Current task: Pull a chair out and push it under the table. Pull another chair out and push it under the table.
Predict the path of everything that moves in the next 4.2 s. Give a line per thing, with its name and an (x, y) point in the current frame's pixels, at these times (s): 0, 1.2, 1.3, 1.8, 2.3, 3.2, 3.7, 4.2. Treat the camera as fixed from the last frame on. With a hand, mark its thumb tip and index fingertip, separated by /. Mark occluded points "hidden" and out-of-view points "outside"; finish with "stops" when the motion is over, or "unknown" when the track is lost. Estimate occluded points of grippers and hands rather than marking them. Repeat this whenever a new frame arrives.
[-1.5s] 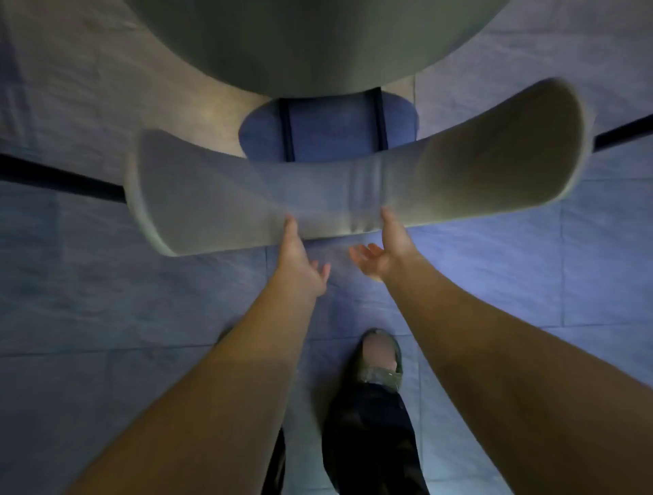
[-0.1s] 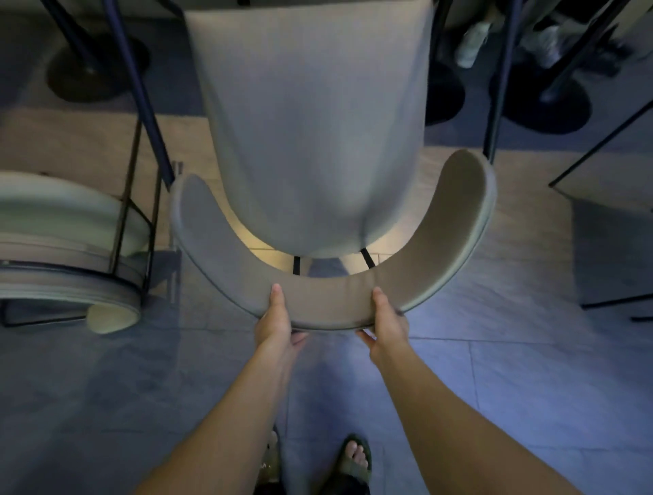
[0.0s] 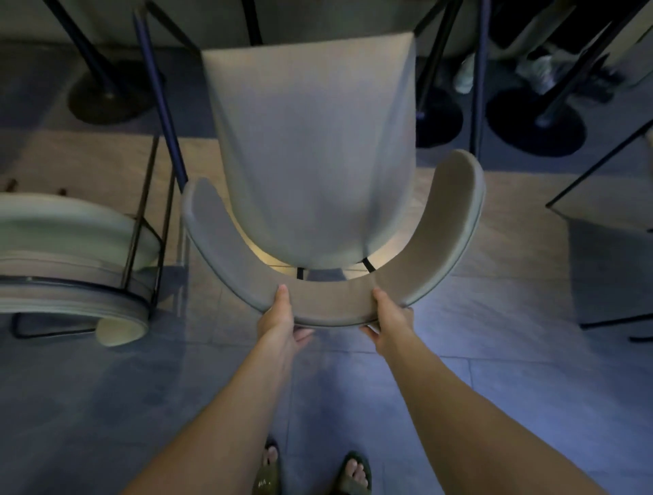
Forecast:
grey padded chair with black frame: (322, 189) (319, 118) (320, 118) (324, 125) (351, 125) stops
grey padded chair with black frame: (71, 260) (71, 260) (71, 260) (71, 260) (71, 260) (71, 260) (89, 246) (129, 239)
left hand: (287, 282)/(293, 303) (275, 80)/(264, 103) (276, 71)/(264, 96) (265, 43)/(266, 96) (70, 107)/(69, 98) unknown
right hand: (372, 288)/(385, 299) (336, 79)/(343, 93) (335, 74)/(342, 87) (339, 63)/(378, 101) (150, 105)/(137, 111) (4, 316)/(75, 298) (67, 306)/(94, 276) (97, 285)/(125, 265)

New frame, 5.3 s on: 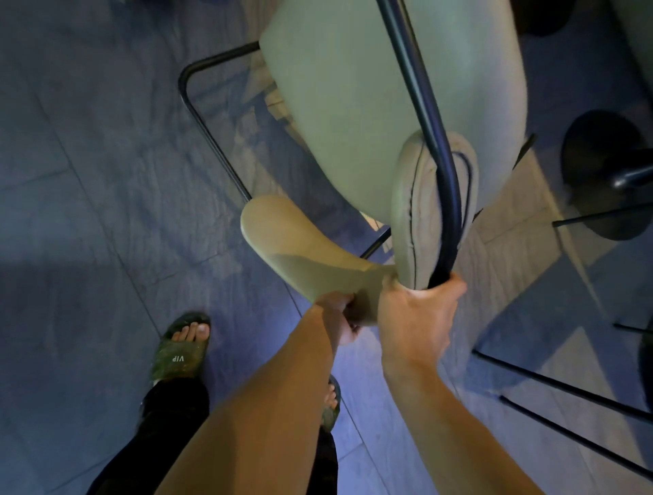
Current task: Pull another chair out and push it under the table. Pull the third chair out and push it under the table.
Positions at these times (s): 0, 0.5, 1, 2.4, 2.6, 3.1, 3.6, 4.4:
grey padded chair with black frame: (383, 158) (413, 94) (482, 53) (593, 118) (599, 127) (586, 147) stops
left hand: (364, 300)/(361, 307) (363, 256)/(356, 263) (464, 59)/(407, 109) outside outside unknown
right hand: (393, 275)/(436, 264) (534, 203)/(547, 218) outside outside outside outside unknown

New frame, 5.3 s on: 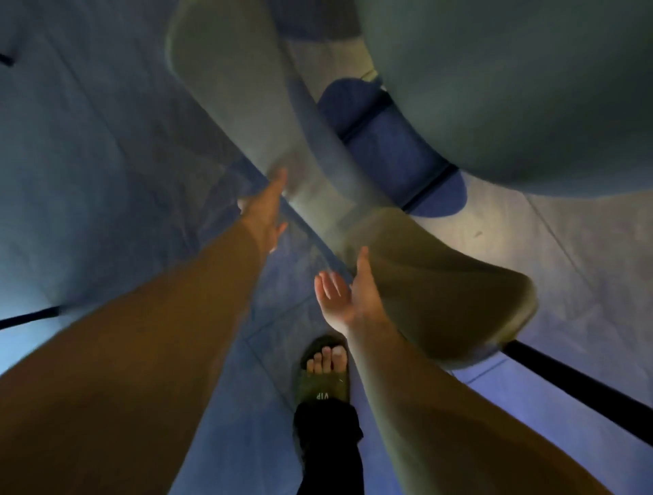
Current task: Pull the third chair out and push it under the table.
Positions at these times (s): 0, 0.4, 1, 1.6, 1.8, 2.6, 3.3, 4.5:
grey padded chair with black frame: (418, 153) (416, 175) outside hidden hidden hidden hidden hidden
left hand: (291, 169)/(273, 190) (308, 171)/(309, 185) (391, 139)/(344, 172) unknown
right hand: (360, 245)/(332, 265) (370, 244)/(334, 252) (566, 279)/(467, 282) unknown

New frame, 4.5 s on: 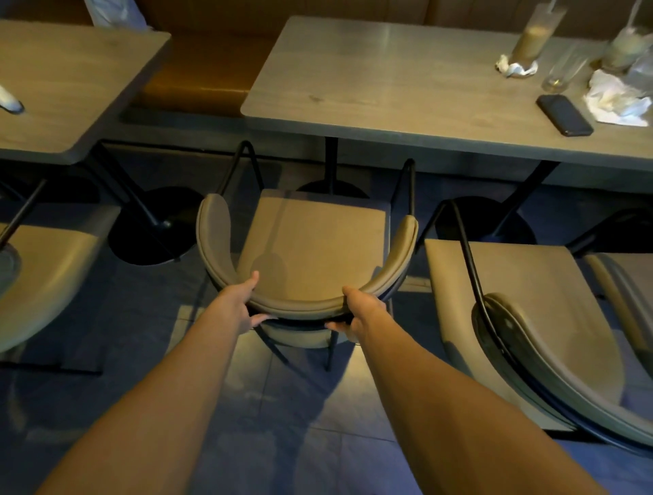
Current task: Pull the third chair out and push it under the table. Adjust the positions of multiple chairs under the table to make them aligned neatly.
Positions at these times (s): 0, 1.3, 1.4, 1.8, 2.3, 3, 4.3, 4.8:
grey padded chair with black frame: (625, 296) (625, 296) (625, 296) (625, 296) (625, 296) (625, 296) outside outside
grey padded chair with black frame: (531, 332) (550, 321) (546, 314) (520, 295) (506, 290) (504, 281) (514, 287) (514, 287)
grey padded chair with black frame: (311, 255) (280, 267) (280, 263) (281, 265) (281, 269) (284, 265) (290, 265) (290, 265)
left hand: (263, 271)/(248, 293) (422, 259)/(387, 267) (418, 259)/(394, 269) (409, 265)/(393, 262) (408, 266)/(386, 251) (418, 262)/(394, 252) outside/(633, 323) outside/(644, 310)
right hand: (338, 285)/(356, 300) (490, 299)/(495, 303) (484, 291)/(489, 296) (452, 260)/(458, 267) (442, 247)/(449, 254) (460, 287)/(465, 291) outside outside

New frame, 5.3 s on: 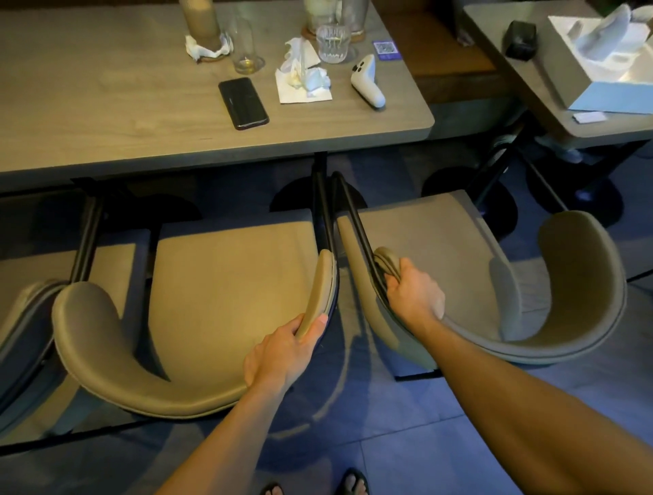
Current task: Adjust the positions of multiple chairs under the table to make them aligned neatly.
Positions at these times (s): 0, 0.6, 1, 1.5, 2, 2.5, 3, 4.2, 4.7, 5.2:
grey padded chair with black frame: (469, 276) (457, 273) (450, 272) (454, 272) (445, 279) (449, 279) (448, 270) stops
grey padded chair with black frame: (46, 332) (46, 332) (46, 332) (46, 332) (46, 332) (46, 332) (46, 332) (28, 348) (36, 352) (35, 353)
left hand: (323, 311)/(314, 311) (324, 312)/(311, 310) (325, 328)/(310, 329) (329, 331)/(316, 334) (329, 331)/(313, 335) (329, 336)/(315, 339) (219, 342)/(227, 351) (10, 349)/(13, 335) (21, 358)/(20, 344) (14, 363)/(14, 346)
right hand: (396, 272)/(401, 277) (379, 268)/(385, 270) (372, 264)/(381, 264) (381, 286)/(399, 292) (362, 293)/(378, 299) (366, 301)/(379, 303) (291, 290)/(303, 272) (43, 360)/(89, 330) stops

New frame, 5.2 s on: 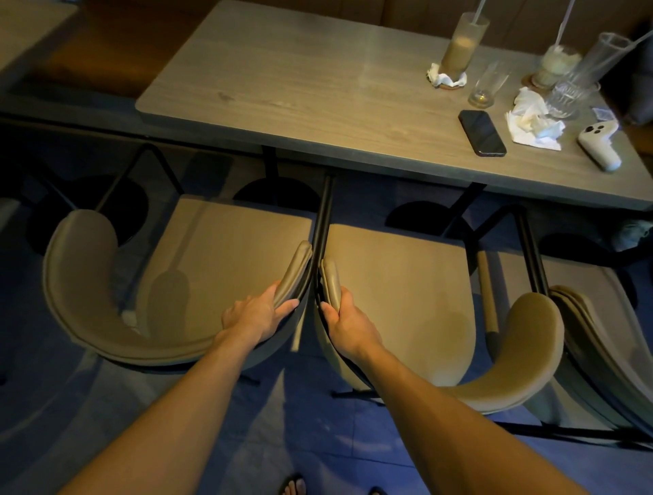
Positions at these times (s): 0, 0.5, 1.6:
grey padded chair with black frame: (584, 332) (584, 332) (606, 356)
left hand: (295, 295)/(276, 280) (332, 283)/(302, 265) (518, 415)/(484, 380)
right hand: (325, 300)/(339, 288) (446, 309)/(439, 315) (605, 366)/(606, 361)

